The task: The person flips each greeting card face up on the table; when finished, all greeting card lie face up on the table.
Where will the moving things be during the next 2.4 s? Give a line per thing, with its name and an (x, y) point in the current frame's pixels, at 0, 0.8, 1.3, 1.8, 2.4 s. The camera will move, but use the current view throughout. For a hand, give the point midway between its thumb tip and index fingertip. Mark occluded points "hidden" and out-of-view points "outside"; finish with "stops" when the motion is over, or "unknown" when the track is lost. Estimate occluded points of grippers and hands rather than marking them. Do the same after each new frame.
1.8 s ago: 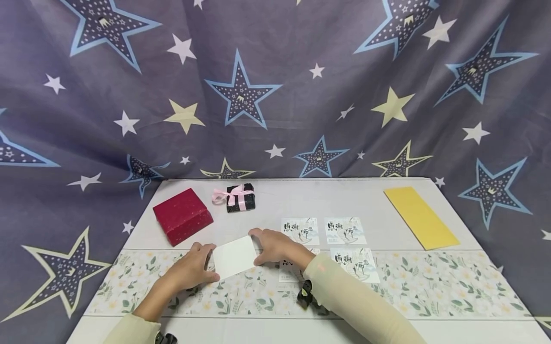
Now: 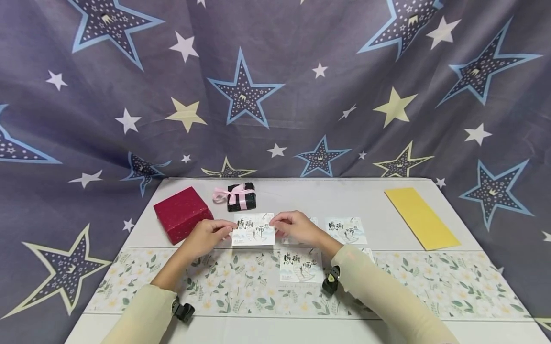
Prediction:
left hand: (230, 228) (241, 224) (242, 226) stops

